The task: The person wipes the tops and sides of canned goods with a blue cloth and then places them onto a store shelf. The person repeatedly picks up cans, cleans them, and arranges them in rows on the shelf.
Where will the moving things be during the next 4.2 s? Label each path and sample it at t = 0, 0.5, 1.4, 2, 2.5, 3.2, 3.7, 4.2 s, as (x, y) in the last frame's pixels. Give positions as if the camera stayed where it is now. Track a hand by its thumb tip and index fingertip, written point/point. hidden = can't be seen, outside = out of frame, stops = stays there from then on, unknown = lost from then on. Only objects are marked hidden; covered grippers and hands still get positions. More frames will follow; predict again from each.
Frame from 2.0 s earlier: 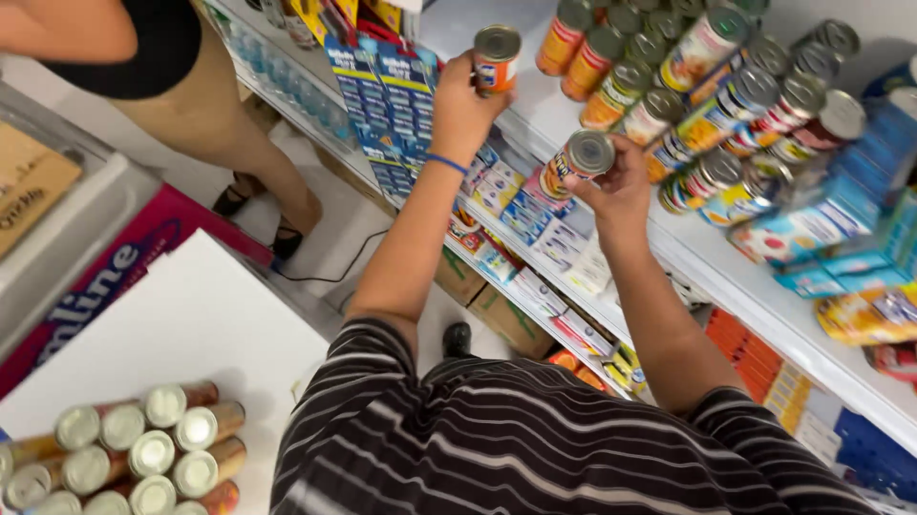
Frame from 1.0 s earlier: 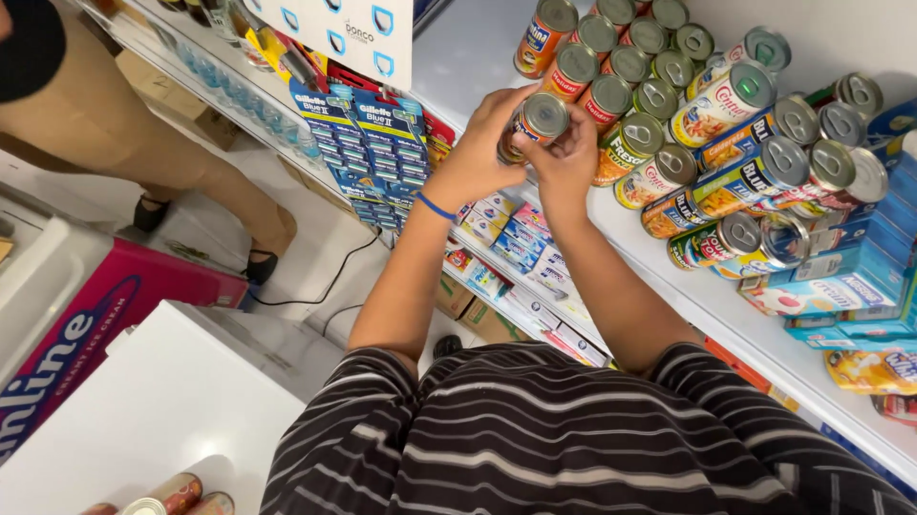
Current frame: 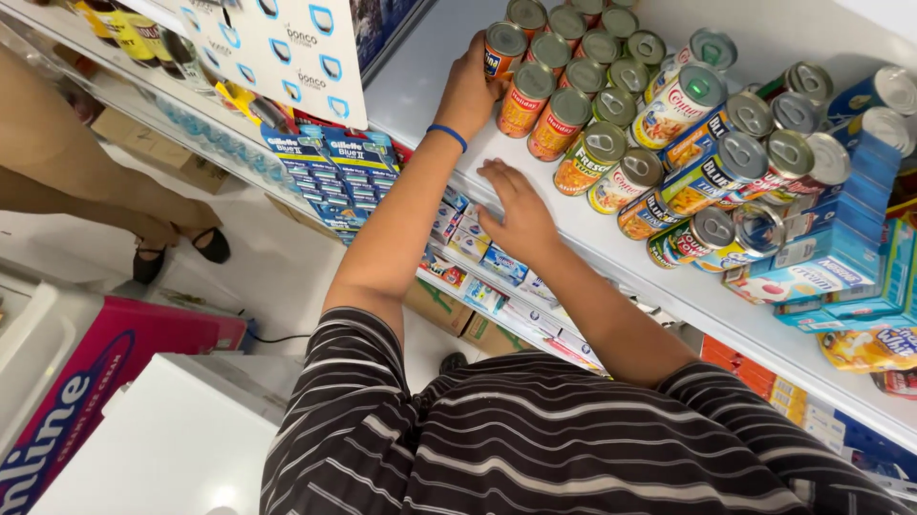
orange Argentina can: hidden hidden outside outside outside outside (360, 412) (341, 185)
orange Argentina can: hidden hidden outside outside (307, 513) (446, 499) (451, 409) (397, 255)
left hand: (495, 87)/(490, 35) (491, 103)/(489, 56) (357, 502)/(349, 489) outside outside/(278, 506) outside/(348, 455) (391, 397)/(355, 350) (375, 182)/(331, 153)
right hand: (482, 210)/(481, 171) (473, 225)/(470, 192) (389, 467)/(379, 465) outside/(327, 514) outside/(326, 470) (476, 474)/(483, 432) (473, 393)/(481, 354) (417, 258)/(434, 213)

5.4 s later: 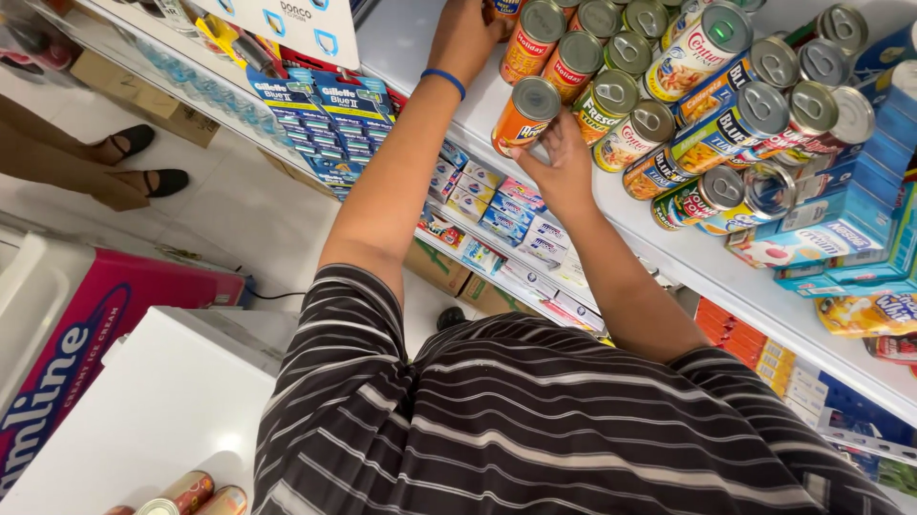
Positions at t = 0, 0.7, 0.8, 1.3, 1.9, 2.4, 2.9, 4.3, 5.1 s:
orange Argentina can: (526, 117) (541, 88) (542, 77) (519, 37) (513, 22) hidden hidden hidden hidden
orange Argentina can: outside outside outside outside outside outside outside (300, 412) (435, 124)
left hand: (503, 24)/(495, 4) (548, 130)/(530, 53) (545, 113)/(527, 49) (514, 33)/(505, 34) (496, 65)/(492, 21) (390, 295)/(380, 265) outside (359, 395)/(333, 352) (445, 145)/(430, 105)
right hand: (513, 156)/(541, 101) (523, 140)/(567, 83) (516, 142)/(566, 84) (516, 166)/(524, 127) (493, 182)/(497, 145) (404, 287)/(397, 250) (354, 489)/(337, 477) (347, 384)/(361, 352) (453, 249)/(454, 238)

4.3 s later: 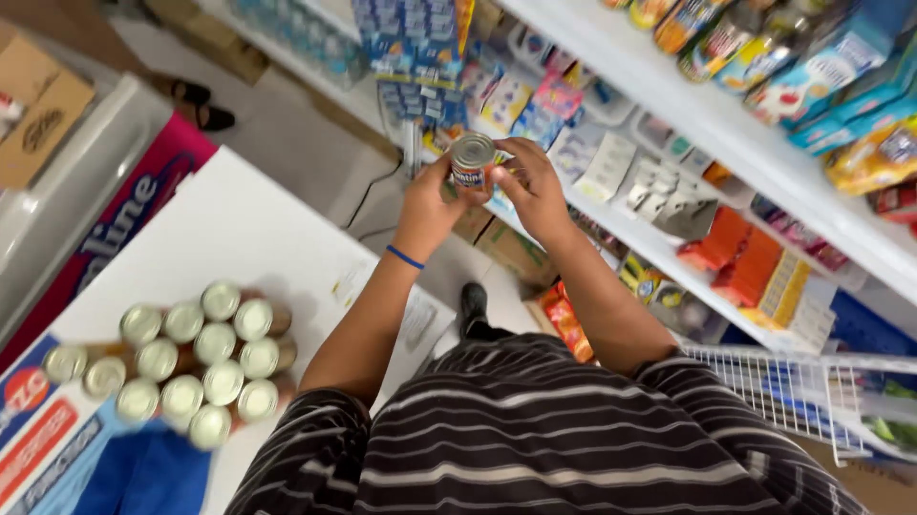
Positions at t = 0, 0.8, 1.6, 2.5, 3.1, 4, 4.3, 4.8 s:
orange Argentina can: (473, 166) outside hidden hidden hidden hidden hidden hidden
blue cloth: (150, 476) (150, 476) (150, 476) outside outside outside outside outside
red-orange labeled can: (264, 398) (264, 398) (264, 398) (264, 398) (287, 452) outside outside outside
left hand: (487, 198)/(461, 156) outside (419, 282)/(410, 265) (240, 512)/outside outside outside outside outside
right hand: (488, 174)/(496, 148) (577, 58)/(579, 46) (441, 270)/(436, 271) (329, 457)/(308, 450) (291, 466)/(295, 429) outside/(572, 507) outside outside

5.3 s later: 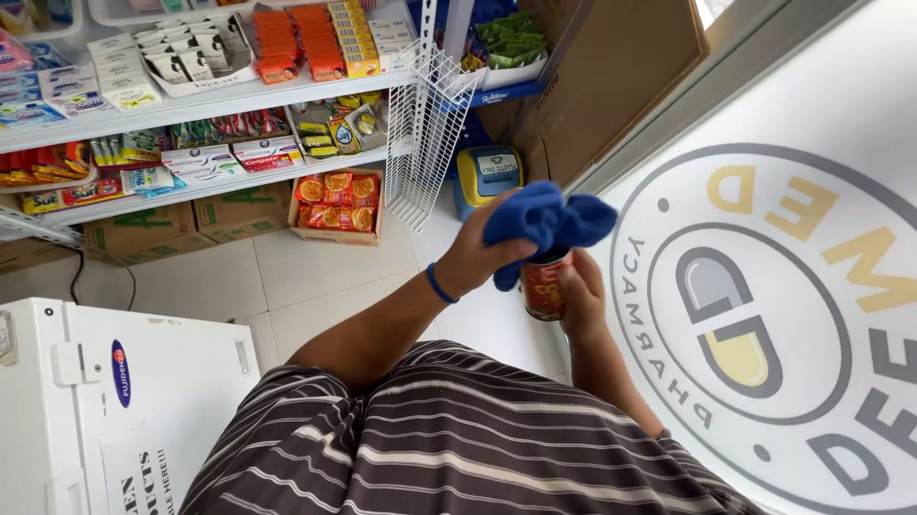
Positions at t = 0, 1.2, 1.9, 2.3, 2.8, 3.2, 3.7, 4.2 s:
blue cloth: (545, 226) outside outside outside outside outside outside outside
red-orange labeled can: (546, 283) (161, 426) outside outside outside outside stops
left hand: (537, 254)/(537, 211) (137, 462)/(158, 408) outside outside outside outside outside outside
right hand: (555, 269)/(537, 246) (167, 467)/(200, 367) outside outside outside outside outside outside

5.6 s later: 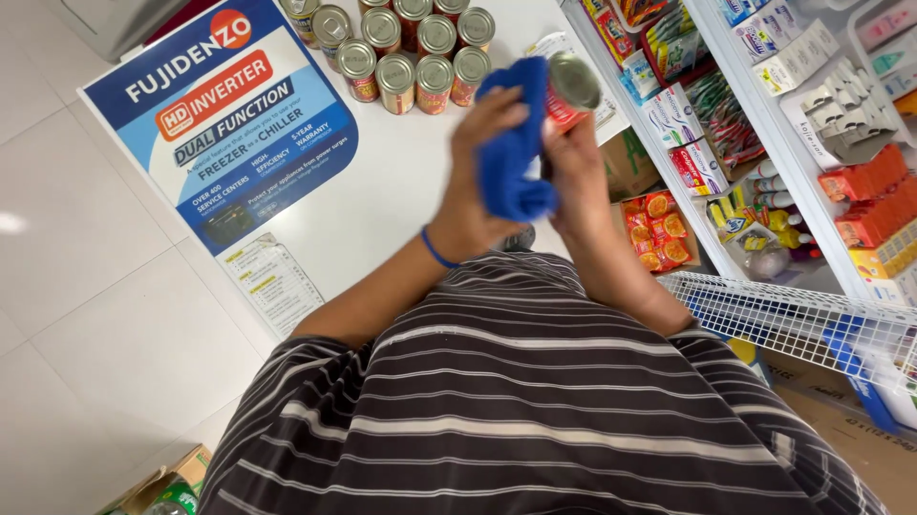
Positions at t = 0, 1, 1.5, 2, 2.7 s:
blue cloth: (514, 140) (490, 38) (287, 220) (229, 294) (223, 292)
red-orange labeled can: (569, 93) outside (483, 84) (465, 96) (465, 96)
left hand: (539, 200)/(506, 110) outside (226, 228)/(218, 193) (169, 313)/(170, 279) (178, 278)/(194, 260)
right hand: (549, 130)/(552, 79) (589, 33)/outside (492, 113)/(467, 60) (384, 140)/(360, 127) (386, 148)/(359, 111)

